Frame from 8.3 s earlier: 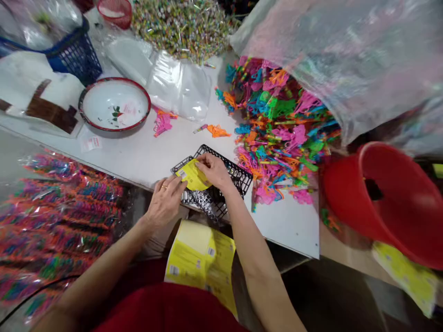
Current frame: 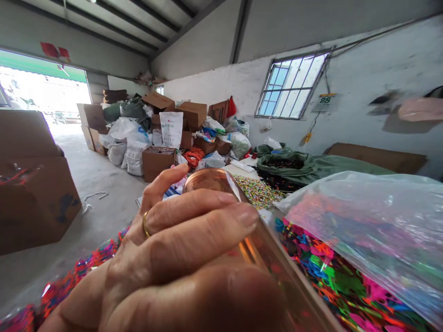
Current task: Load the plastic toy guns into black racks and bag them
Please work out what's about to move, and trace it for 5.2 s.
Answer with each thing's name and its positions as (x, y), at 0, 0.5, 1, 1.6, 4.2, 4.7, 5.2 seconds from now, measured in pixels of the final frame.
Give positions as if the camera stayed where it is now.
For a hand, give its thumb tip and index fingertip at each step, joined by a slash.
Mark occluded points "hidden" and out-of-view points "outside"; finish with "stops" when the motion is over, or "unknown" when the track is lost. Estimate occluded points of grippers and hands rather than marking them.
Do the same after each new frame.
translucent brown drinking bottle: hidden hidden (220, 317) (187, 293) hidden hidden hidden
cream bottle lid: hidden hidden (280, 301) (195, 285) hidden hidden hidden

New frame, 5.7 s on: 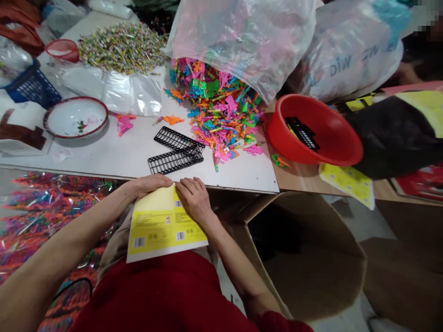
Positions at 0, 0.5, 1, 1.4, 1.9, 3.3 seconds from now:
yellow sticker sheet: (165, 224) (143, 244) (153, 228) stops
yellow label: hidden (232, 163) (183, 174) (180, 176) (179, 178) (176, 178)
black plastic rack: (175, 160) (175, 160) (184, 161) (184, 163) stops
left hand: (178, 186)/(175, 191) (156, 208)/(158, 208) (170, 191)/(171, 183) (169, 194)/(176, 186) (169, 192)/(171, 178) (167, 188)/(168, 175)
right hand: (180, 190)/(174, 184) (233, 155)/(236, 157) (187, 165)/(191, 168) (184, 165)/(188, 168) stops

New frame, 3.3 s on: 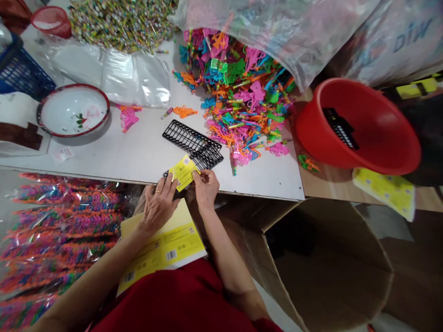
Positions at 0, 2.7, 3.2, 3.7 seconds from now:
yellow label: (183, 172) (335, 107) stops
black plastic rack: (195, 164) (347, 127) stops
black plastic rack: (191, 139) hidden (165, 134) (165, 134)
right hand: (195, 170)/(199, 173) outside (254, 228)/(254, 222) (259, 222)/(261, 222)

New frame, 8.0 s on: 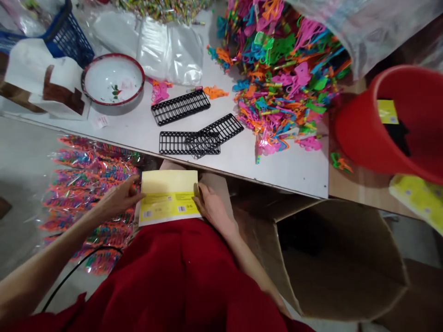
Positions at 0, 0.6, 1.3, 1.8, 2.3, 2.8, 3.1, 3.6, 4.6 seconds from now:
yellow sticker sheet: (170, 196) (176, 196) (194, 204) (215, 211) (219, 212) (212, 210) (214, 212) (202, 211) (191, 204)
yellow label: hidden hidden hidden hidden hidden hidden hidden (206, 203) (212, 135)
left hand: (147, 194)/(145, 179) (149, 209)/(151, 182) (167, 196)/(164, 189) (196, 182)/(193, 182) (212, 177)/(207, 179) (199, 177)/(195, 180) (202, 176)/(198, 181) (186, 178)/(183, 184) (204, 164)/(211, 149)
right hand: (196, 197)/(197, 185) (207, 203)/(205, 187) (228, 204)/(226, 193) (241, 205)/(247, 185) (220, 182)/(221, 190) (250, 192)/(246, 190) (199, 184)/(197, 172) (221, 189)/(218, 191) (224, 132)/(227, 136)

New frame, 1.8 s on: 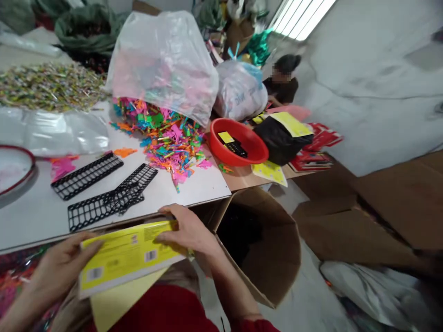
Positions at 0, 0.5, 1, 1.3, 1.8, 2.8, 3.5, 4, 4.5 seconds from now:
yellow sticker sheet: (128, 261) (150, 258) (145, 260) (148, 261) (135, 269) (122, 270) stops
yellow label: hidden hidden hidden hidden (131, 256) (126, 187) (124, 190) stops
left hand: (110, 242)/(113, 243) (134, 225)/(134, 230) (124, 233)/(123, 237) (126, 230)/(127, 237) (114, 241)/(112, 250) (126, 216)/(130, 200) (125, 217)/(126, 202) (121, 218)/(126, 203) (120, 216)/(121, 200)
right hand: (153, 239)/(156, 218) (146, 226)/(151, 233) (175, 220)/(174, 220) (126, 240)/(122, 228) (142, 233)/(141, 236) (135, 181)/(141, 183) (136, 183)/(140, 184) (139, 185)/(141, 187) (142, 186)/(146, 181)

